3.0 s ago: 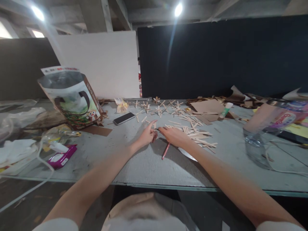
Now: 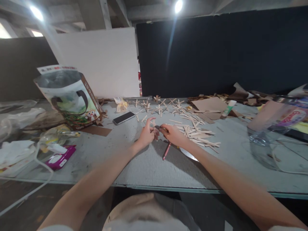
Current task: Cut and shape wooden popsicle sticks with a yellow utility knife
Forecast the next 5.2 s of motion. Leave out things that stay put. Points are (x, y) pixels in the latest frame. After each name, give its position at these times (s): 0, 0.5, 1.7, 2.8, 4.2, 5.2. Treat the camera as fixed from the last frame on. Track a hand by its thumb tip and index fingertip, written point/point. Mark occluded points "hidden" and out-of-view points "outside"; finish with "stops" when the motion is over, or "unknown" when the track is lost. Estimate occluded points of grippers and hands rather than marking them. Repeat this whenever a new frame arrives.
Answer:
yellow and black utility knife: (164, 130) (167, 136) (162, 131) (165, 129) stops
left hand: (158, 132)/(156, 119) (159, 133)/(158, 121) (157, 136)/(159, 122) (162, 133)/(158, 118) (161, 133)/(158, 119) (164, 136)/(161, 122)

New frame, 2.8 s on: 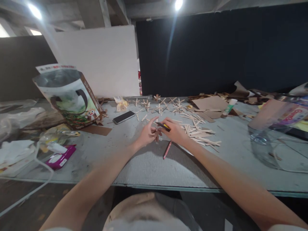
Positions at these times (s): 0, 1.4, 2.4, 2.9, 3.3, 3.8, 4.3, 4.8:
left hand: (162, 132)/(159, 117) (161, 132)/(158, 118) (165, 135)/(161, 121) (167, 136)/(163, 123) (160, 136)/(160, 119) (164, 131)/(160, 118) (165, 130)/(161, 118) (158, 129)/(156, 114)

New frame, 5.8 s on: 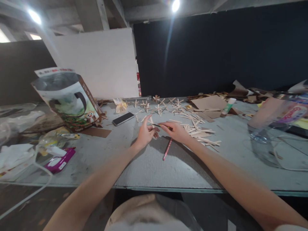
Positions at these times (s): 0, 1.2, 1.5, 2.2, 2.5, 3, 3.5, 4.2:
yellow and black utility knife: (167, 127) (161, 130) (161, 130) (161, 129) (160, 128) (161, 129) (162, 128) (165, 121)
right hand: (160, 127)/(156, 127) (160, 131)/(156, 128) (160, 131)/(157, 128) (159, 132)/(156, 128) (158, 130)/(155, 127) (159, 131)/(156, 127) (159, 130)/(157, 125) (164, 122)/(161, 121)

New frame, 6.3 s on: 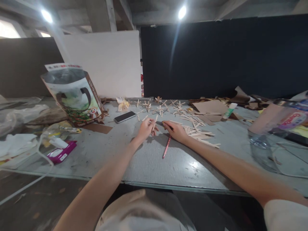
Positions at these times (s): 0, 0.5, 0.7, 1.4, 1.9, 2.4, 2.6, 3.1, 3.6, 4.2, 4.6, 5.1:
yellow and black utility knife: (166, 124) (166, 125) (166, 126) (164, 126) (170, 121) (168, 120) (170, 119) (171, 119) (172, 118) (171, 121) (167, 124) (166, 125)
left hand: (158, 119)/(155, 123) (158, 119)/(156, 124) (157, 119)/(155, 124) (157, 118)/(154, 124) (154, 119)/(152, 122) (163, 127)/(161, 126) (163, 123)/(158, 129) (160, 124)/(157, 128) (163, 122)/(159, 127) (162, 124)/(162, 127) (161, 125)/(161, 129) (161, 126)/(160, 129)
right hand: (163, 125)/(160, 125) (162, 127)/(160, 124) (162, 127)/(160, 125) (162, 128)/(157, 126) (164, 121)/(162, 120) (158, 120)/(164, 126) (160, 118)/(166, 126) (160, 117)/(167, 125) (162, 117)/(168, 125) (163, 121)/(165, 121) (160, 123)/(161, 124) (160, 124)/(160, 125)

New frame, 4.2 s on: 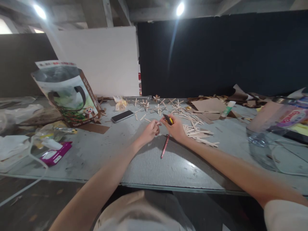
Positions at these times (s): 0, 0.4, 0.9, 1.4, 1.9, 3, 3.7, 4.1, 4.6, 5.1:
yellow and black utility knife: (169, 120) (165, 123) (164, 124) (167, 120) (167, 120) (165, 122) (165, 121) (163, 123) stops
wooden popsicle stick: (157, 123) (156, 125) (156, 126) (158, 122) (157, 121) (152, 122) (149, 119) (151, 116) stops
left hand: (160, 123)/(160, 126) (159, 125)/(159, 128) (159, 125)/(158, 129) (160, 128)/(158, 127) (162, 127)/(158, 128) (157, 123)/(156, 125) (156, 119)/(152, 123) (156, 119)/(154, 124) (155, 122)/(155, 124) (155, 121)/(155, 127)
right hand: (161, 120)/(163, 120) (158, 122)/(159, 123) (158, 123)/(158, 124) (157, 120)/(160, 127) (157, 120)/(160, 126) (155, 123)/(159, 128) (159, 122)/(161, 121) (158, 124)/(159, 127) (158, 126)/(155, 121) (158, 125)/(154, 120)

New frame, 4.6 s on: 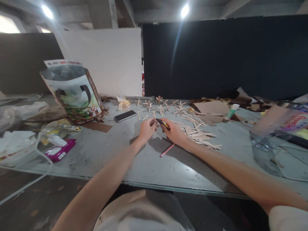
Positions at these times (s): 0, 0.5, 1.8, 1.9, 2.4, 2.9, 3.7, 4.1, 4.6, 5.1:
yellow and black utility knife: (165, 124) (164, 125) (164, 126) (164, 126) (164, 133) (165, 134) (168, 123) (166, 125) (168, 123) (165, 126)
left hand: (158, 122)/(157, 124) (158, 122)/(157, 127) (155, 122)/(157, 128) (155, 123)/(157, 128) (153, 124)/(157, 128) (154, 123)/(157, 125) (157, 122)/(158, 124) (159, 119)/(159, 120) (159, 121)/(158, 123) (157, 124)/(155, 116)
right hand: (160, 126)/(157, 121) (161, 126)/(157, 120) (158, 124)/(156, 126) (159, 125)/(156, 126) (155, 125)/(155, 127) (156, 125)/(154, 126) (161, 124)/(166, 128) (160, 127)/(164, 131) (161, 123)/(164, 127) (161, 126)/(158, 125)

